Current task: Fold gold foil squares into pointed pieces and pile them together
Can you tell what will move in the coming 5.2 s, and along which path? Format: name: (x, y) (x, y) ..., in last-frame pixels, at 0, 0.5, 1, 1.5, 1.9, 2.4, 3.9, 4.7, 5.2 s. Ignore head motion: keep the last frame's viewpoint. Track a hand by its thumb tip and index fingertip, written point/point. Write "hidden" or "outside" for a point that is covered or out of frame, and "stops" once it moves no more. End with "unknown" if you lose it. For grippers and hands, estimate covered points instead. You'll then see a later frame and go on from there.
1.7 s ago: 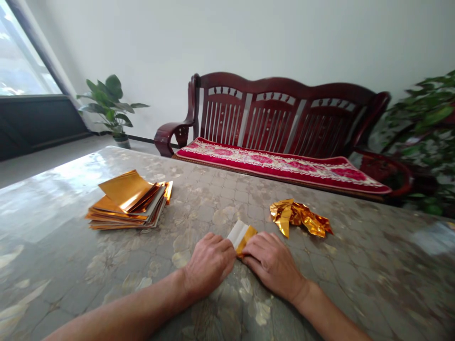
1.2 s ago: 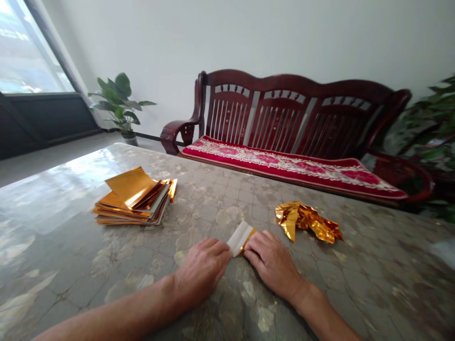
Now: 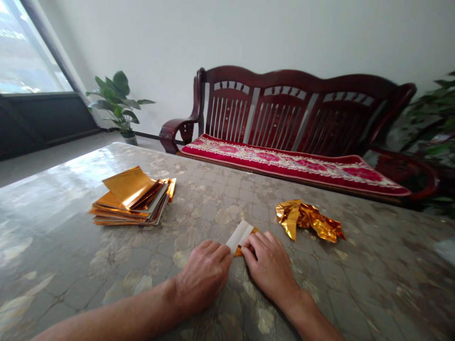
left hand: (229, 264)/(228, 268) (233, 259)/(227, 266) (233, 254)/(228, 261) (234, 249)/(228, 256) (231, 248)/(227, 255) (232, 248)/(229, 253) (239, 252)/(239, 253) (233, 268)/(238, 264) (227, 248)/(232, 247)
right hand: (246, 246)/(248, 252) (246, 244)/(247, 251) (245, 245)/(247, 251) (244, 245)/(247, 251) (244, 245)/(247, 251) (244, 245)/(247, 250) (251, 246)/(250, 245) (251, 245)/(249, 246) (263, 241)/(252, 239)

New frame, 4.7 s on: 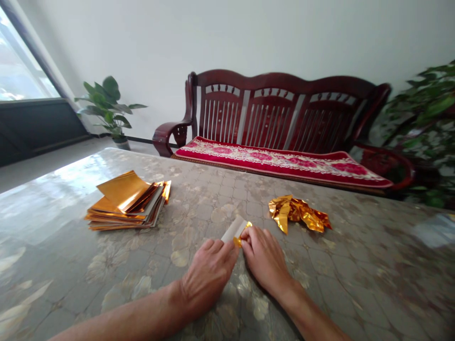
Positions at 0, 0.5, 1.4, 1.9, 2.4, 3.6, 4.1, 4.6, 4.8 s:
left hand: (229, 263)/(234, 259) (224, 244)/(228, 243) (228, 252)/(233, 247) (229, 247)/(229, 249) (227, 247)/(228, 252) (232, 247)/(228, 253) (235, 245)/(230, 250) (235, 240)/(227, 246) (234, 240)/(226, 247)
right hand: (246, 241)/(244, 241) (257, 236)/(246, 235) (241, 255)/(236, 246) (239, 247)/(236, 247) (240, 244)/(237, 244) (245, 248)/(243, 248) (246, 247)/(247, 251) stops

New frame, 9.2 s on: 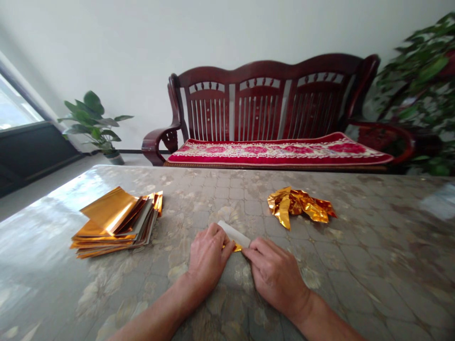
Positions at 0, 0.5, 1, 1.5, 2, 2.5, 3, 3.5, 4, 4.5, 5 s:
left hand: (230, 240)/(226, 249) (231, 240)/(226, 248) (230, 239)/(225, 247) (229, 240)/(225, 246) (229, 240)/(225, 247) (232, 240)/(227, 244) (226, 259)/(235, 260) (225, 262)/(235, 250) (222, 268)/(233, 254) stops
right hand: (253, 255)/(243, 258) (254, 254)/(244, 257) (253, 255)/(245, 259) (253, 257)/(244, 257) (252, 256)/(245, 259) (247, 258)/(239, 253) (245, 259)/(238, 252) (245, 259)/(238, 253) (245, 258)/(237, 252) (246, 258)/(238, 253) (244, 261)/(234, 251)

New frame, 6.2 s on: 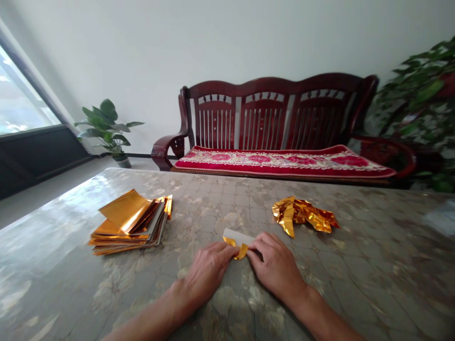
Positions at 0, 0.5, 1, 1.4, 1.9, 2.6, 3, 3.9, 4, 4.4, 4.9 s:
gold foil sheet with white backing: (239, 242) (241, 245) (241, 247) (241, 251) (240, 252) (241, 258) (244, 252) (248, 251) stops
left hand: (234, 255)/(243, 254) (225, 248)/(231, 233) (231, 243)/(229, 235) (230, 242)/(231, 244) (234, 248)/(234, 253) (231, 255)/(228, 254) (235, 253)/(236, 258) (243, 252)/(243, 257) (241, 250)/(242, 256) (244, 253)/(244, 256) (239, 253)/(245, 253)
right hand: (253, 248)/(251, 253) (253, 246)/(250, 226) (254, 246)/(249, 236) (253, 246)/(250, 246) (250, 251)/(249, 252) (252, 255)/(252, 255) (254, 251)/(255, 259) (252, 253)/(247, 251) (253, 251)/(252, 245) (252, 253)/(252, 248) (253, 256)/(253, 257)

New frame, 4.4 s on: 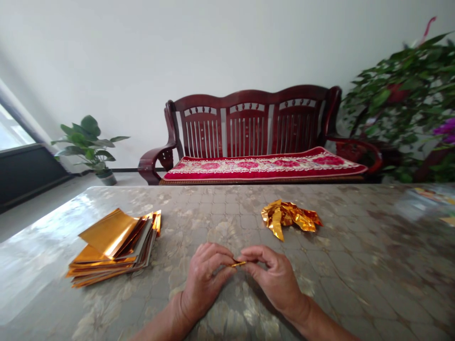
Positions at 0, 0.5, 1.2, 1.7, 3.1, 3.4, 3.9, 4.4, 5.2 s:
gold foil sheet with white backing: (238, 263) (238, 263) (239, 265) (238, 264) (236, 269) (236, 267) (234, 286) (229, 272) (247, 250)
left hand: (234, 263)/(235, 266) (229, 264)/(235, 263) (233, 267)/(240, 266) (235, 268)/(240, 270) (238, 265)/(236, 264) (238, 260)/(238, 270) (237, 256)/(233, 267) (227, 240)/(223, 254) (235, 244)/(236, 251)
right hand: (242, 262)/(242, 257) (243, 265)/(243, 265) (246, 265)/(248, 270) (242, 263)/(246, 269) (246, 262)/(247, 275) (244, 256)/(242, 267) (240, 258)/(240, 267) (245, 255)/(244, 271) (244, 251)/(241, 253)

